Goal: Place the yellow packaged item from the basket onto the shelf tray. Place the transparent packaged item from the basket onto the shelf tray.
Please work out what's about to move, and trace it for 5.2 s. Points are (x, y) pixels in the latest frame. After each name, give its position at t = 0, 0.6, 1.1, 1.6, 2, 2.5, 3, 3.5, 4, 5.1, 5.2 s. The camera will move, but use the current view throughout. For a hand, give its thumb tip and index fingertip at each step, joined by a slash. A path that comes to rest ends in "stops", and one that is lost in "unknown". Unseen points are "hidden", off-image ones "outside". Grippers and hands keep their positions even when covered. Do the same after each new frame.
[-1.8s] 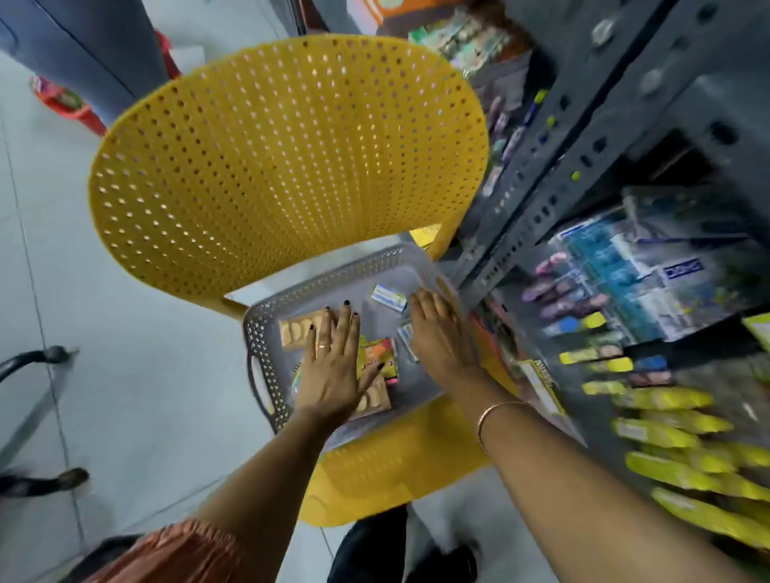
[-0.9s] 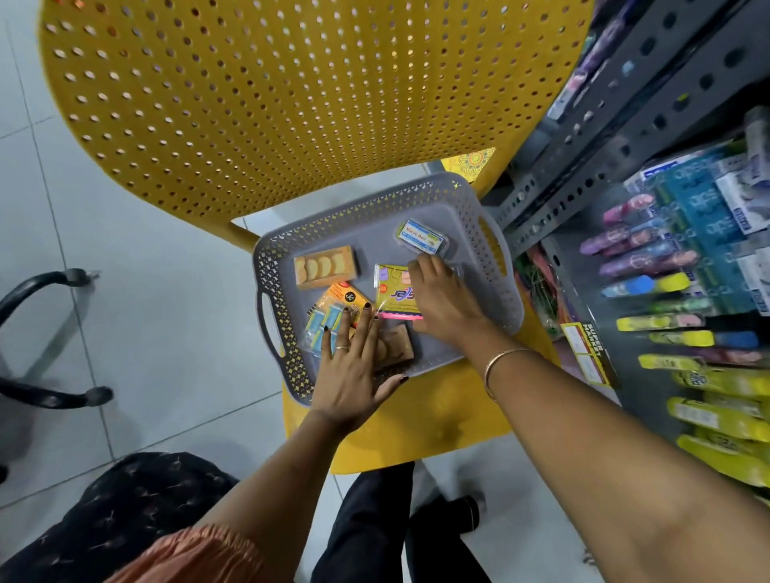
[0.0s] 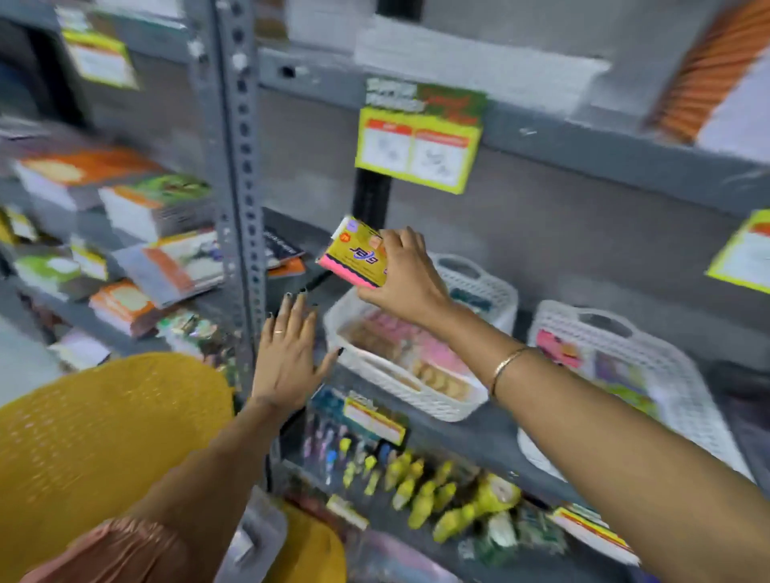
yellow sticky-note pack with pink edge: (357, 254) (615, 373) (601, 415) (572, 437) (575, 435) hidden hidden hidden hidden hidden hidden
transparent pack of brown biscuit shapes: outside outside outside outside outside outside outside outside (198, 573) (381, 308) (401, 336)
left hand: (340, 340)/(311, 319) (603, 422)/(574, 354) (535, 459)/(496, 430) (534, 459)/(493, 434) (534, 472)/(507, 419) (444, 499)/(436, 451) outside outside outside (334, 364)/(314, 332) (337, 364)/(317, 334)
right hand: (358, 289)/(379, 241) (604, 407)/(626, 361) (599, 453)/(610, 401) (580, 469)/(575, 413) (571, 453)/(570, 401) (450, 324)/(444, 319) (231, 501)/(228, 488) outside (222, 569)/(208, 548) (387, 332)/(407, 321) (408, 356)/(422, 338)

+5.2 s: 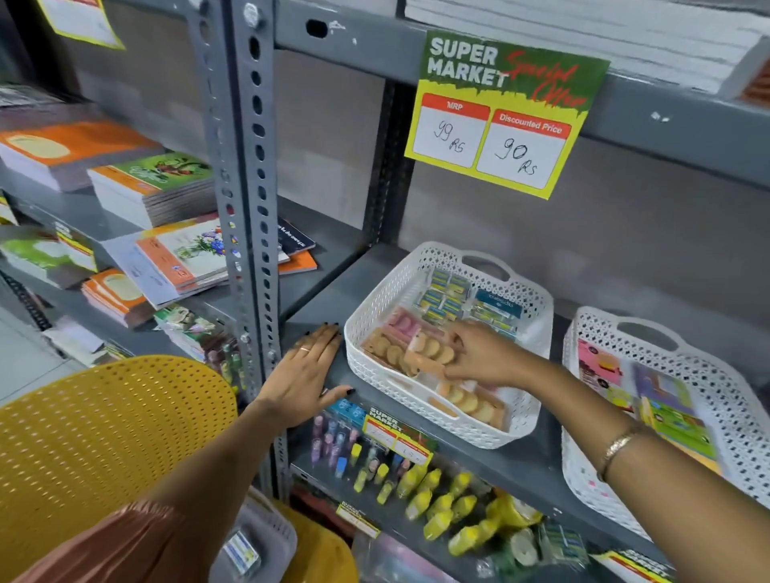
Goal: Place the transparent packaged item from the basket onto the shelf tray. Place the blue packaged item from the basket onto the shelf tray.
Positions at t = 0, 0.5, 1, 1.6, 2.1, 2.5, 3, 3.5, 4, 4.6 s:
transparent pack of brown biscuit shapes: (431, 352) (456, 384) (464, 384) (471, 394) stops
blue eraser pack: outside outside outside outside outside outside outside outside outside (207, 362)
left hand: (354, 378)/(329, 341) (356, 385)/(332, 344) (358, 382)/(333, 345) (313, 416)/(295, 377) outside outside outside outside outside (248, 461)/(222, 429)
right hand: (438, 375)/(453, 354) (449, 403)/(458, 364) (454, 408)/(467, 375) (365, 371)/(362, 362) (221, 546)/(223, 537) outside/(214, 574) outside/(205, 564) outside outside/(165, 580) (225, 383)/(232, 333)

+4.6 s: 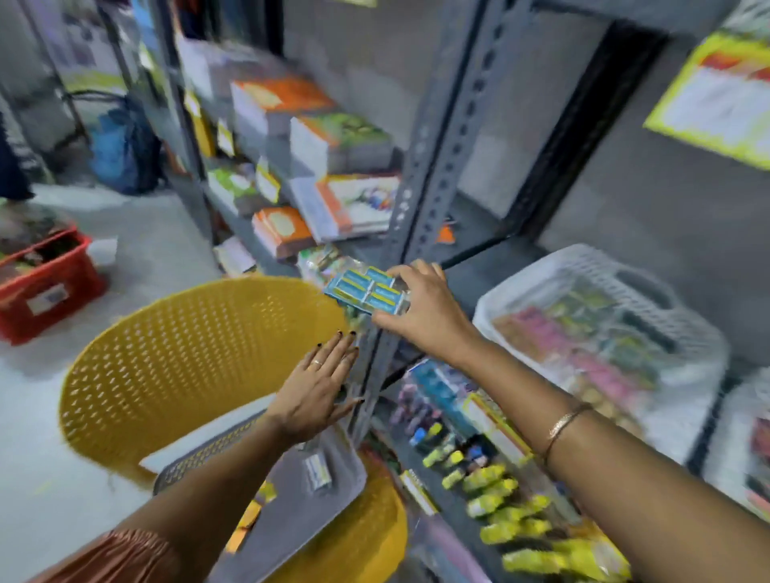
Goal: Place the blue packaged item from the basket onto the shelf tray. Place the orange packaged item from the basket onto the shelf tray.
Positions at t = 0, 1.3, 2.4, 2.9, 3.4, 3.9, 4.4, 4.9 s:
blue eraser pack: (367, 290) (635, 350) hidden hidden hidden hidden hidden hidden
orange sticky-note pack: (244, 525) hidden hidden (235, 518) (240, 529) (249, 526) (258, 493) (335, 311)
left hand: (365, 389)/(346, 356) (465, 366)/(444, 324) (294, 485)/(284, 431) outside/(212, 559) outside/(211, 569) outside/(210, 568) outside/(214, 555) (347, 417)/(332, 369)
right hand: (374, 313)/(386, 274) (631, 382)/(643, 374) (344, 350)/(354, 344) (255, 500)/(242, 490) (257, 529)/(233, 511) (249, 548)/(248, 485) (252, 522)/(268, 471) (337, 340)/(366, 285)

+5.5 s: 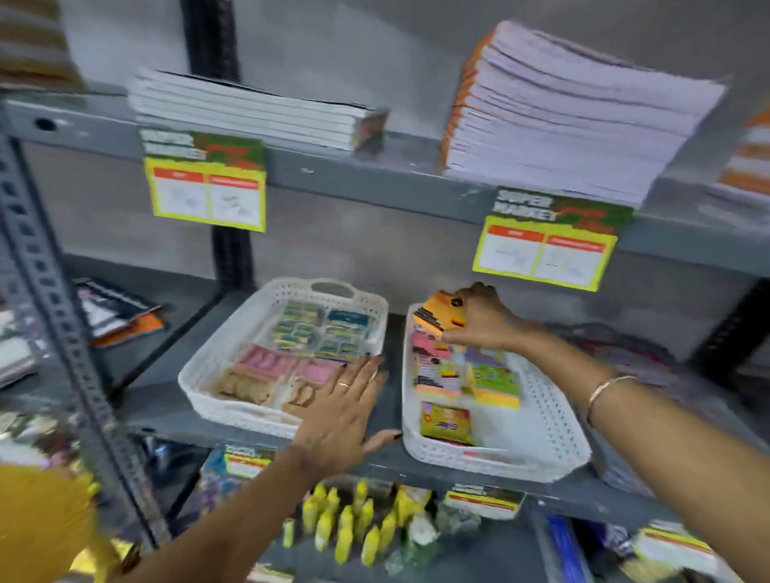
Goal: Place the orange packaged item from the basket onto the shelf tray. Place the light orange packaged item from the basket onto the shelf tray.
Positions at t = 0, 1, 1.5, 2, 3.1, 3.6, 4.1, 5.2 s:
orange sticky-note pack: (440, 314) (501, 418) (507, 433) stops
light orange pack of biscuit shapes: outside outside outside outside outside outside outside (67, 408)
left hand: (405, 420)/(380, 378) (417, 462)/(385, 430) (413, 474)/(388, 435) (418, 471)/(399, 416) outside outside outside (154, 483)/(122, 446)
right hand: (441, 341)/(452, 312) (507, 444)/(505, 394) (517, 454)/(498, 406) (482, 414)/(465, 369) outside outside outside (114, 417)/(113, 381)

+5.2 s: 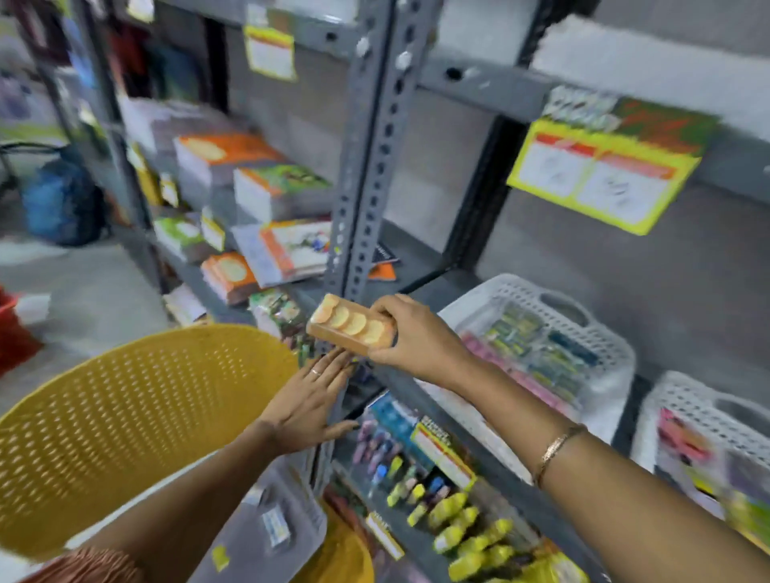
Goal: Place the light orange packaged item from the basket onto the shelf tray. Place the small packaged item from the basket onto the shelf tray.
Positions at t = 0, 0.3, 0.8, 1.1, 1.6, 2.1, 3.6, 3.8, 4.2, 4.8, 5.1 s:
light orange pack of biscuit shapes: (351, 325) (475, 331) (518, 377) (468, 356) (458, 360) stops
small clear box with blue-white label: (276, 527) (276, 527) (276, 527) (276, 527) (276, 527) (276, 527) (273, 503) (276, 470) (358, 364) outside outside
left hand: (367, 413)/(350, 366) (403, 391)/(385, 348) (411, 394)/(396, 351) (413, 392)/(399, 351) (412, 395)/(399, 354) (401, 399)/(395, 347) outside outside/(243, 563) (332, 452)/(306, 413) outside/(722, 474) outside
right hand: (373, 347)/(379, 316) (479, 354)/(494, 335) (523, 400)/(533, 380) (477, 376)/(490, 350) (459, 391)/(475, 348) (462, 348)/(477, 319) (272, 516)/(288, 485) (278, 479)/(288, 452) (362, 378)/(366, 347) outside outside

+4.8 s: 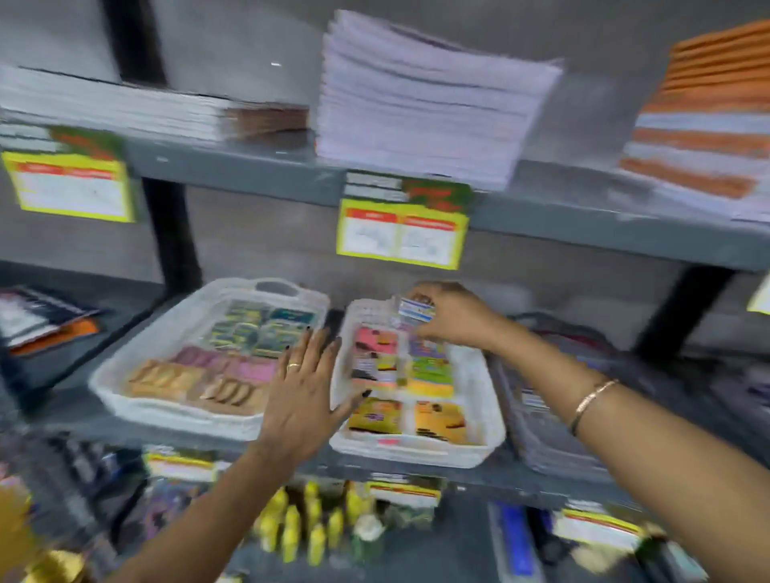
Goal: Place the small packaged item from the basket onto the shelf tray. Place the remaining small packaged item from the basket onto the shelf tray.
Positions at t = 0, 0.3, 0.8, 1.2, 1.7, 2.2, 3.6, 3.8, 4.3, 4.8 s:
small clear box with blue-white label: (414, 310) (573, 367) (573, 421) (559, 437) (576, 440) hidden hidden hidden hidden hidden
small clear box with blue-white label: outside outside outside outside outside outside outside outside outside (36, 340)
left hand: (376, 380)/(344, 354) (550, 419)/(508, 377) (560, 447)/(537, 407) (557, 447)/(534, 415) (561, 448)/(537, 408) (332, 417)/(304, 384) outside outside outside (68, 476)/(26, 443)
right hand: (421, 333)/(421, 311) (567, 382)/(560, 354) (574, 437)/(560, 408) (564, 452)/(544, 425) (562, 431)/(546, 400) (360, 320)/(349, 314) outside outside outside (50, 356)/(59, 321)

